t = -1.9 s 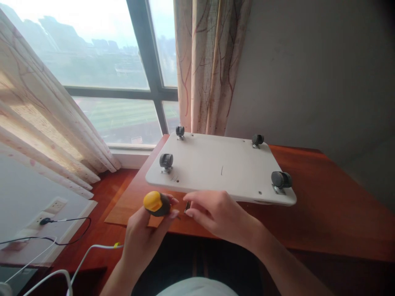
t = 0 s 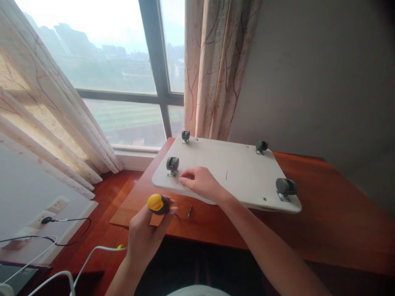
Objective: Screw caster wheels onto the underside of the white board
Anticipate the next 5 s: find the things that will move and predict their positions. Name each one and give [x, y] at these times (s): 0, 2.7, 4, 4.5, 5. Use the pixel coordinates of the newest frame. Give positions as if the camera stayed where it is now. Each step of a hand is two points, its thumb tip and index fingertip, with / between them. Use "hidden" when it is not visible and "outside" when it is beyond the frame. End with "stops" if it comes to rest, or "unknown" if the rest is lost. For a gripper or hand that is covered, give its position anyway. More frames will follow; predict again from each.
yellow and black screwdriver: [160, 205] hidden [178, 148] [185, 148] [185, 148]
dark metal screw: [181, 177] [179, 184] stops
right hand: [177, 179]/[177, 177] [293, 206]/[293, 200] [299, 211]/[292, 205] stops

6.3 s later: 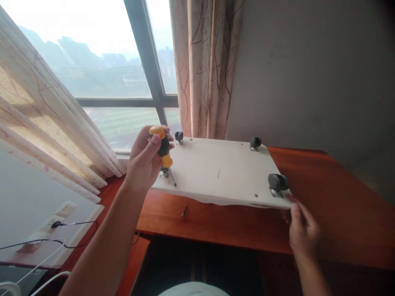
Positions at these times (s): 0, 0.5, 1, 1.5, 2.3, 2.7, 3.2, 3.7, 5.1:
left hand: [160, 135]/[163, 133] [165, 140]/[167, 136] [163, 141]/[162, 134] [160, 140]/[161, 135] [157, 140]/[159, 134] [146, 136]/[162, 130] [156, 138]/[165, 130] [166, 148]/[163, 139] [168, 145]/[166, 135]
right hand: [294, 206]/[288, 200] [295, 206]/[288, 199] [294, 206]/[288, 199] [294, 205]/[288, 200] [294, 206]/[288, 199] [295, 206]/[288, 199] [294, 206]/[288, 199] [295, 205]/[288, 199] [308, 215]/[299, 204]

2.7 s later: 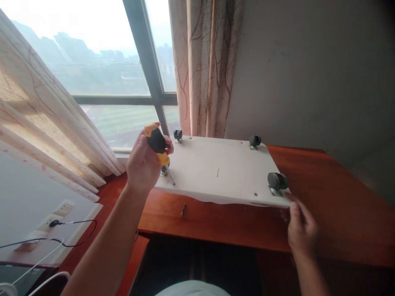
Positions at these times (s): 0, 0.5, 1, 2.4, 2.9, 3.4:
yellow and black screwdriver: [159, 149] [162, 149] [165, 153] [162, 152] [160, 151] [148, 132]
dark metal screw: [183, 210] [183, 210] [183, 210] [183, 210] [181, 210] [175, 189]
left hand: [144, 134]/[160, 128] [153, 136]/[164, 128] [165, 146]/[161, 137] [166, 144]/[164, 134] [167, 143]/[161, 135] [150, 120]/[147, 116]
right hand: [293, 204]/[287, 197] [293, 204]/[287, 197] [293, 203]/[286, 198] [306, 213]/[298, 202] [193, 217]/[185, 215] [182, 190]/[180, 189]

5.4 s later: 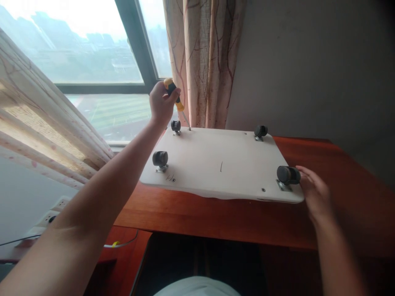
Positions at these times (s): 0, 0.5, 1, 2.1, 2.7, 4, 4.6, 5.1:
yellow and black screwdriver: [176, 98] [177, 98] [181, 95] [185, 97] stops
left hand: [179, 90]/[173, 91] [179, 91]/[174, 90] [189, 84]/[179, 80] [189, 100]/[184, 87] [196, 87]/[183, 91] [191, 92]/[185, 85] [192, 97]/[190, 86] [194, 92]/[184, 83]
right hand: [298, 173]/[295, 167] [303, 188]/[294, 180] [302, 189]/[295, 181] [302, 190]/[292, 182] stops

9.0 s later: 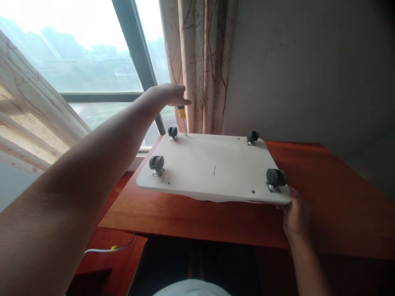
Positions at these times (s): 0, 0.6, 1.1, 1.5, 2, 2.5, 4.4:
yellow and black screwdriver: [181, 108] [177, 107] [176, 108] [175, 96] [234, 184] [296, 218] [283, 213]
left hand: [190, 106]/[183, 100] [179, 107]/[184, 101] [177, 107]/[181, 105] [174, 93]/[173, 88] [220, 190]/[217, 179] [249, 261]/[249, 246] [158, 149]/[160, 155]
right hand: [291, 192]/[280, 187] [291, 193]/[280, 186] [291, 192]/[281, 186] [293, 193]/[283, 186] [261, 220]/[255, 205] [298, 219]/[285, 210] [268, 161]/[267, 165]

